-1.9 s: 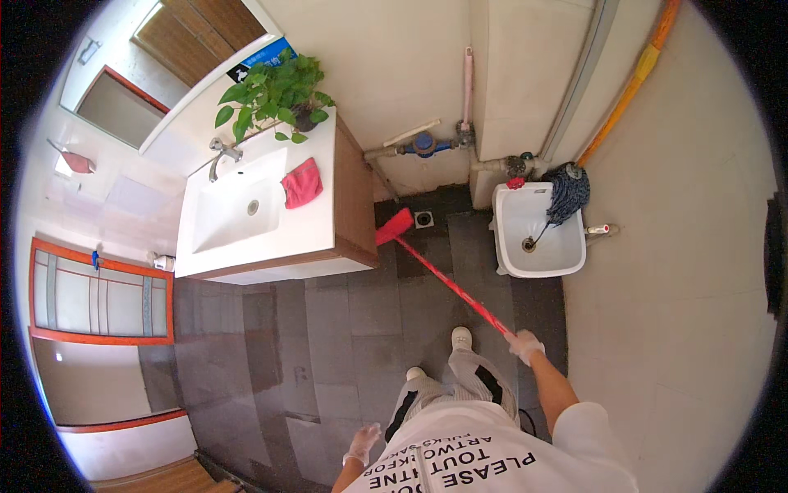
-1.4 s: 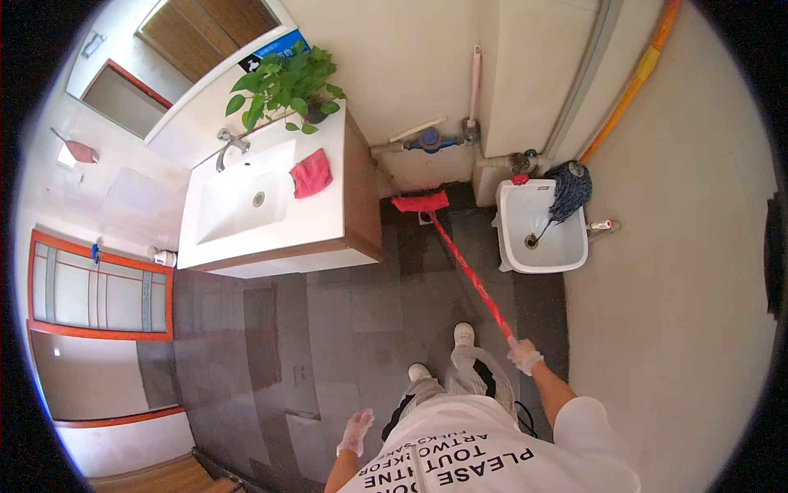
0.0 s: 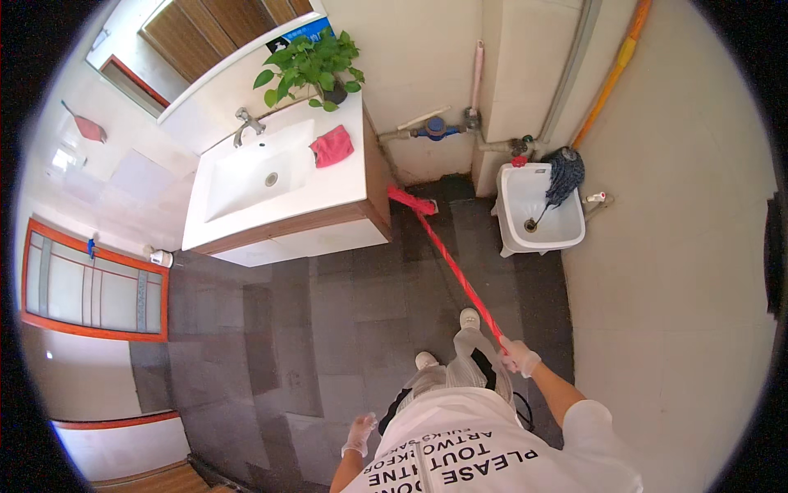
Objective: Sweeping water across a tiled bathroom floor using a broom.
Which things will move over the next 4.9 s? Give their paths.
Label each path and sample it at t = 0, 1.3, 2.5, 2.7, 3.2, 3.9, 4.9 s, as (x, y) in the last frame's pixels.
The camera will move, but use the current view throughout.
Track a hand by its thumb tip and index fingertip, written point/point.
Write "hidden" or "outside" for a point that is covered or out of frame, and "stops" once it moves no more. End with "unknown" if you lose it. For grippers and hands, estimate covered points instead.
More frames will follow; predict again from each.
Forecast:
red long-handled broom: (453, 266) (449, 258) (485, 287) (470, 290) (463, 316) (577, 366) (528, 407)
left hand: (373, 419)/(374, 418) (391, 408)/(386, 406) (358, 424)/(356, 420) (351, 432)/(353, 429) (365, 448)/(367, 441) (392, 464)/(394, 460) (396, 453)/(396, 449)
right hand: (500, 337)/(503, 355) (504, 306)/(513, 321) (510, 370)/(507, 388) (482, 358)/(478, 377) (496, 384)/(493, 403) (583, 430)/(580, 441) (560, 479)/(557, 492)

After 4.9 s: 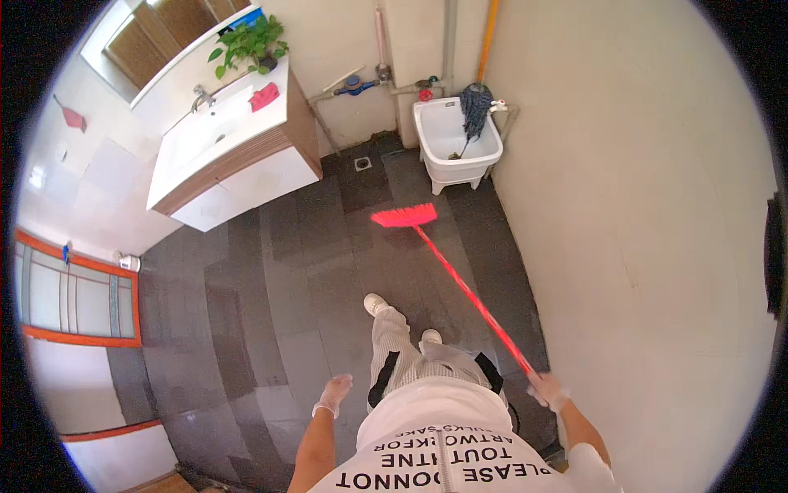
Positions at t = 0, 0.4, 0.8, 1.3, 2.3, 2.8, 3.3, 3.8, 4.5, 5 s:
red long-handled broom: (464, 287) (476, 306) (398, 210) (405, 244) (360, 193) (342, 193) (389, 170) (389, 191) (417, 182) (353, 219)
left hand: (346, 380)/(348, 380) (353, 402)/(354, 402) (333, 407)/(337, 407) (315, 368)/(319, 368) (316, 388)/(319, 390) (334, 373)/(333, 368) (342, 343)/(343, 342) (362, 334)/(359, 333) (385, 337)/(385, 338) (425, 353)/(428, 353)
right hand: (532, 374)/(536, 393) (544, 377)/(548, 392) (455, 256)/(469, 264) (463, 309)/(469, 328) (404, 235)/(414, 247) (400, 216)/(414, 224) (453, 208)/(464, 221) (460, 216)/(472, 227) (488, 212)/(501, 223) (454, 189)/(465, 186)

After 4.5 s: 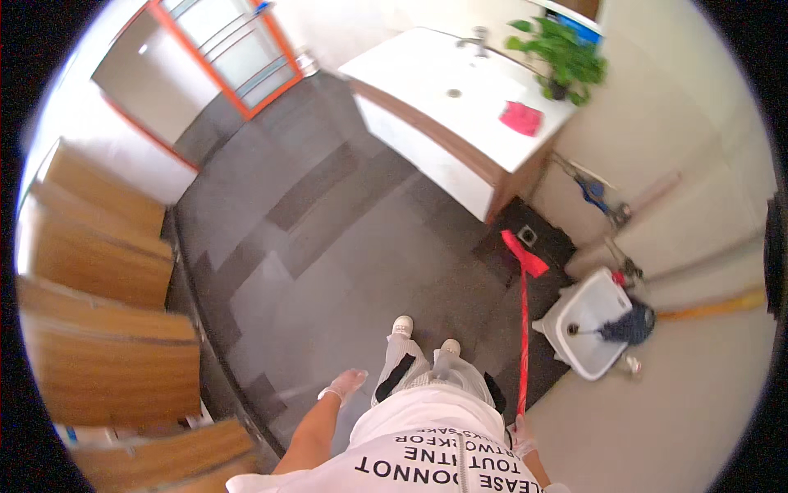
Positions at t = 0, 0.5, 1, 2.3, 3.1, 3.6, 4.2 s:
red long-handled broom: (524, 330) (456, 294) (276, 301) (359, 271) (291, 275) (495, 279) (344, 238)
left hand: (363, 380)/(364, 377) (368, 413)/(371, 412) (340, 436)/(340, 430) (322, 384)/(327, 386) (355, 445)/(357, 443) (297, 357)/(301, 357) (304, 352)/(310, 354)
right hand: (518, 414)/(513, 428) (524, 385)/(532, 391) (329, 305)/(341, 308) (423, 323)/(434, 329) (352, 281)/(358, 283) (535, 352)/(534, 365) (412, 272)/(421, 282)

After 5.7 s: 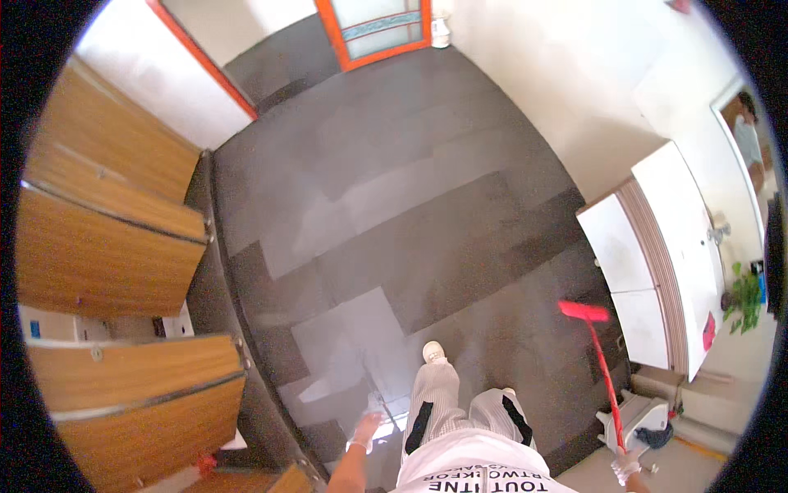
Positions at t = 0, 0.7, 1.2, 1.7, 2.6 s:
red long-handled broom: (607, 376) (450, 299) (595, 410) (605, 437) (589, 443)
left hand: (380, 417)/(383, 417) (367, 431)/(367, 436) (428, 421)/(425, 414) (464, 412)/(458, 406) (474, 423)/(466, 416)
right hand: (615, 446)/(614, 454) (485, 333)/(489, 335) (580, 476)/(574, 484) outside outside

